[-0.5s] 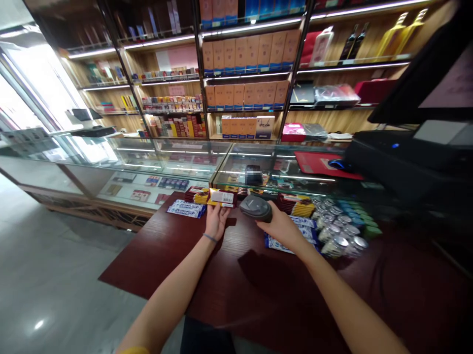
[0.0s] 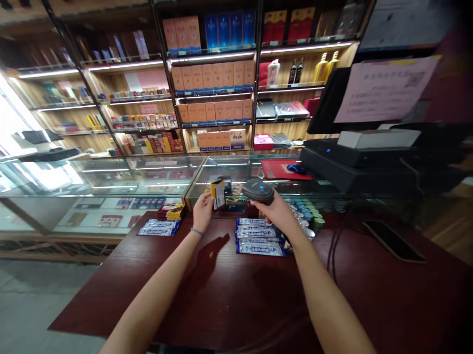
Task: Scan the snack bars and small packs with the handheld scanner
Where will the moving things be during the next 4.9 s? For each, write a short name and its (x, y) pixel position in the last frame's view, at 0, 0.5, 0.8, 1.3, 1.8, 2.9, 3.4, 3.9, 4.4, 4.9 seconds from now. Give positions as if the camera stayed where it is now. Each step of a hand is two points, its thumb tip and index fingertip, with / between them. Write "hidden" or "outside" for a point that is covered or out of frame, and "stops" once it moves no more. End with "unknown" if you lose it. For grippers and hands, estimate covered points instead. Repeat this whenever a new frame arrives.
black handheld barcode scanner: (259, 191) (296, 182) (301, 180) (294, 182) (258, 190) (228, 211) (219, 218) (221, 218) (261, 190) (298, 180)
yellow and red snack pack: (218, 194) (262, 204) (266, 203) (263, 203) (263, 203) (263, 203) (263, 203) (263, 203) hidden hidden
yellow and red snack pack: (173, 207) (173, 207) (173, 207) (173, 207) (173, 207) (182, 206) (194, 217) (196, 215) (218, 198) (262, 204)
left hand: (214, 198)/(212, 194) (262, 211)/(262, 209) (270, 209)/(268, 209) (265, 208)/(266, 201) (208, 207)/(208, 201) (177, 215)/(179, 209) (190, 221)/(187, 219) (193, 220)/(188, 216) (215, 202)/(213, 199) (262, 211)/(262, 204)
right hand: (254, 202)/(258, 193) (287, 191)/(290, 191) (291, 190)/(292, 190) (285, 191)/(291, 194) (250, 201)/(257, 210) (223, 221)/(226, 211) (221, 231)/(224, 214) (224, 231)/(225, 219) (258, 201)/(261, 193) (288, 191)/(293, 193)

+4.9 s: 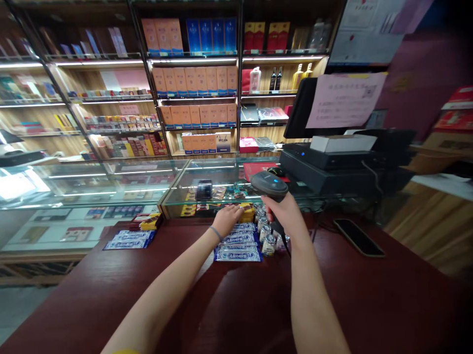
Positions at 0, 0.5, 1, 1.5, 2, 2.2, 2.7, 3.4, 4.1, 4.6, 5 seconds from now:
black handheld barcode scanner: (269, 184) (267, 185) (237, 193) (199, 222) (195, 229) (198, 225) (195, 230) (213, 210) (271, 186) (257, 189) (246, 192)
yellow and red snack pack: (146, 217) (146, 217) (146, 217) (146, 217) (154, 219) (155, 215) (163, 217) (167, 213) (235, 203) (246, 204) (244, 204)
left hand: (240, 216)/(239, 208) (244, 217)/(245, 208) (191, 214)/(194, 207) (155, 228)/(155, 216) (154, 228)/(159, 220) (152, 224)/(154, 217) (156, 223)/(153, 222) (160, 218)/(159, 216) (232, 214)/(239, 207) (244, 214)/(253, 209) (246, 218)/(253, 206)
right hand: (260, 195)/(265, 198) (258, 195)/(263, 194) (229, 205)/(236, 211) (197, 236)/(198, 222) (194, 243)/(194, 227) (195, 239)/(197, 223) (196, 243)/(196, 227) (211, 222)/(214, 208) (261, 198)/(267, 200) unknown

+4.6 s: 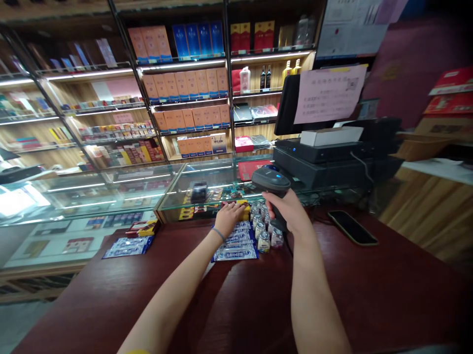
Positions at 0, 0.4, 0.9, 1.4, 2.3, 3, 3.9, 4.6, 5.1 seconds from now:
black handheld barcode scanner: (245, 188) (235, 191) (224, 195) (189, 226) (192, 226) (190, 232) (250, 186) (271, 180) (258, 180)
yellow and red snack pack: (143, 225) (143, 225) (143, 225) (143, 225) (145, 224) (164, 221) (210, 194) (239, 202) (238, 202)
left hand: (239, 213)/(247, 207) (240, 217)/(246, 204) (185, 220)/(187, 211) (155, 234)/(152, 223) (148, 230)/(152, 223) (148, 227)/(148, 224) (203, 202)/(204, 196) (243, 211)/(248, 205) (229, 211)/(231, 200)

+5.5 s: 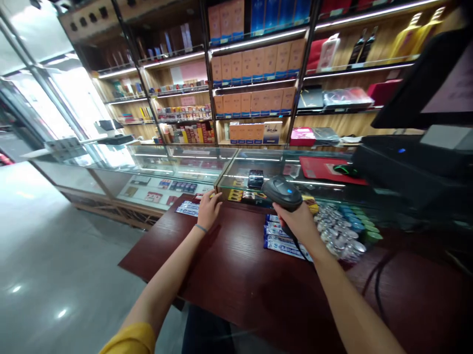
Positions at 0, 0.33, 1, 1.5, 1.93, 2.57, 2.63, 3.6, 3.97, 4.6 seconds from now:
black handheld barcode scanner: (282, 193) (250, 210) (245, 216) (247, 213) (254, 206) (290, 192) (292, 191) (297, 190) (271, 208) (306, 191)
blue and white snack bar: hidden (200, 211) (201, 212) (196, 207) (190, 201) (230, 201) (232, 202) (242, 196) (239, 198) (267, 202)
left hand: (221, 202)/(222, 194) (199, 212)/(202, 202) (198, 216)/(202, 210) (199, 213)/(203, 212) (182, 201)/(186, 198) (222, 191)/(235, 192) (222, 191)/(236, 193) (247, 201)/(249, 194) (240, 204)/(245, 200) (258, 206)/(264, 201)
right hand: (272, 204)/(277, 209) (245, 222)/(247, 212) (241, 228)/(243, 214) (244, 225)/(245, 216) (248, 218)/(251, 210) (277, 202)/(284, 211) (279, 201)/(285, 210) (285, 201)/(289, 203) (272, 220)/(270, 205) (298, 203)/(299, 197)

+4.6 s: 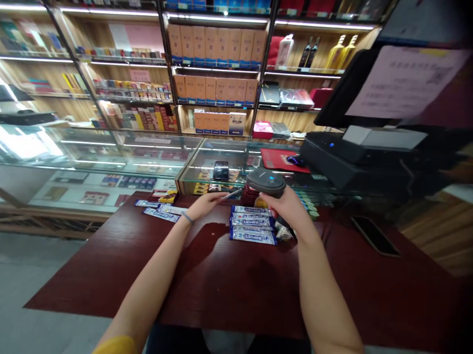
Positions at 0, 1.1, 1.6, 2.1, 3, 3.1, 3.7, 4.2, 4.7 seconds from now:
black handheld barcode scanner: (266, 182) (304, 174) (246, 186) (233, 193) (215, 210) (216, 207) (251, 184) (292, 174) (304, 174)
blue and white snack bar: (230, 196) (265, 213) (235, 213) (235, 213) (235, 213) (235, 213) (235, 213) hidden hidden
blue and white snack bar: (173, 209) (173, 209) (173, 209) (174, 213) (181, 202) (179, 203) (195, 203) (249, 211) (260, 210)
left hand: (222, 199)/(229, 194) (240, 213)/(245, 207) (176, 208)/(183, 203) (173, 211)/(176, 209) (182, 207)/(186, 204) (184, 206)/(185, 202) (194, 209)/(198, 199) (233, 217)/(239, 209) (244, 216)/(254, 211)
right hand: (260, 194)/(260, 188) (288, 187)/(294, 195) (240, 200)/(244, 199) (228, 205)/(230, 199) (216, 223)/(217, 209) (218, 221)/(218, 207) (246, 197)/(249, 186) (281, 187)/(287, 187) (291, 185)/(297, 187)

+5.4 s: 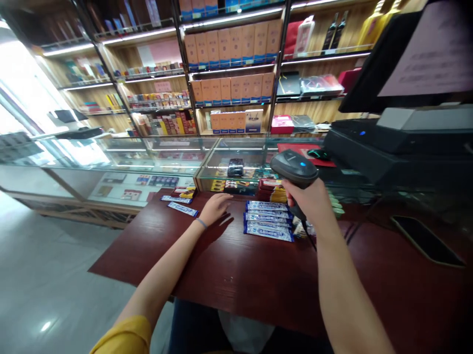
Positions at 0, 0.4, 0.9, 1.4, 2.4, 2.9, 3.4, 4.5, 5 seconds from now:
black handheld barcode scanner: (294, 168) (255, 182) (236, 197) (232, 198) (256, 187) (292, 173) (314, 168) hidden (231, 199)
blue and white snack bar: (183, 208) (183, 208) (188, 212) (197, 202) (223, 187) (257, 199) (273, 206) (244, 202) (244, 202)
left hand: (230, 206)/(234, 198) (182, 210)/(186, 201) (179, 212)/(182, 207) (187, 208)/(190, 208) (218, 188)/(222, 189) (247, 207)/(248, 202) (262, 221)/(268, 220) (196, 197)/(201, 189) (187, 200)/(188, 191)
right hand: (280, 181)/(287, 185) (249, 193)/(253, 189) (232, 209)/(235, 196) (231, 210)/(233, 198) (255, 199)/(256, 187) (283, 185)/(286, 178) (302, 182)/(309, 184) unknown

